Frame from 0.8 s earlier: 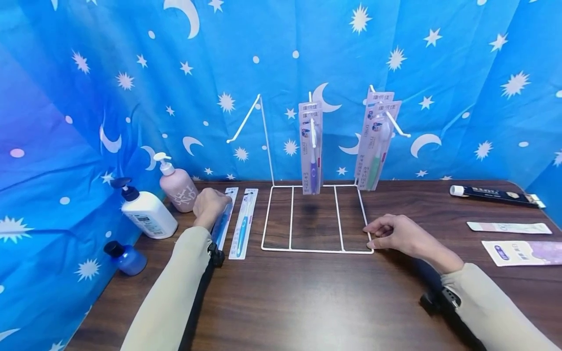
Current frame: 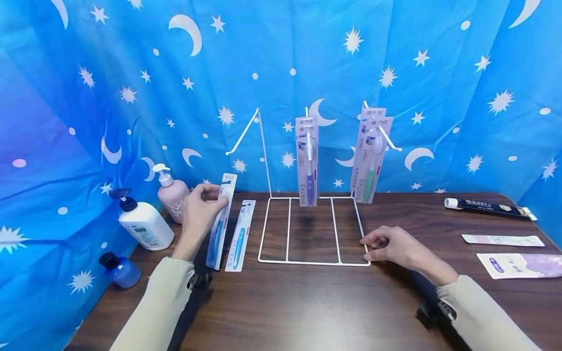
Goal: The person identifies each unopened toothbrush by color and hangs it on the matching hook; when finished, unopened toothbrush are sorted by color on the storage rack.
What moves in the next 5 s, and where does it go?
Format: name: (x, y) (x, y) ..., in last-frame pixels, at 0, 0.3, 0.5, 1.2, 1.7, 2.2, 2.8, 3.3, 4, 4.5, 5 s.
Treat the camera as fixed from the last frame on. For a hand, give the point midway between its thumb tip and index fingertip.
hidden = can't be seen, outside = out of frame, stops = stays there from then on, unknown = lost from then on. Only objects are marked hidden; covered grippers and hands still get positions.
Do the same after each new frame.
packaged blue toothbrush: (220, 222) (225, 216) (222, 210) (230, 201) (234, 196) (231, 189) (244, 175) (248, 165) (252, 159) (256, 156) (256, 156)
left hand: (226, 193) (223, 184) (218, 180) (225, 172) (231, 170) (231, 165) (242, 152) (248, 145) (251, 143) (239, 161) (237, 189)

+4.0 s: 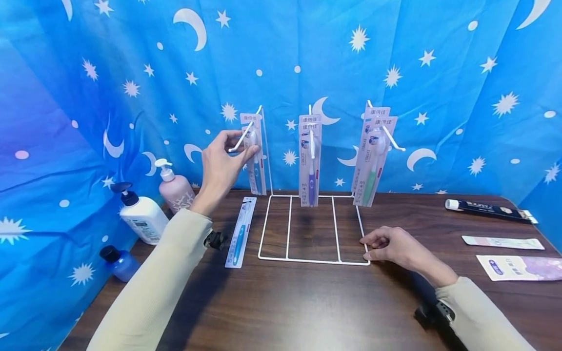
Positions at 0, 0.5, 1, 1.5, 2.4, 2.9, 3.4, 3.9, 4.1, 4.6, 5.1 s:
packaged blue toothbrush: (241, 232) (241, 232) (241, 232) (241, 232) (242, 231) (237, 229) (232, 223) (228, 200) (227, 192) (230, 186) (239, 189)
left hand: (253, 140) (241, 158) (239, 186) (242, 205) (251, 209) (248, 209) (237, 193) (226, 176) (225, 171) (220, 166) (232, 165)

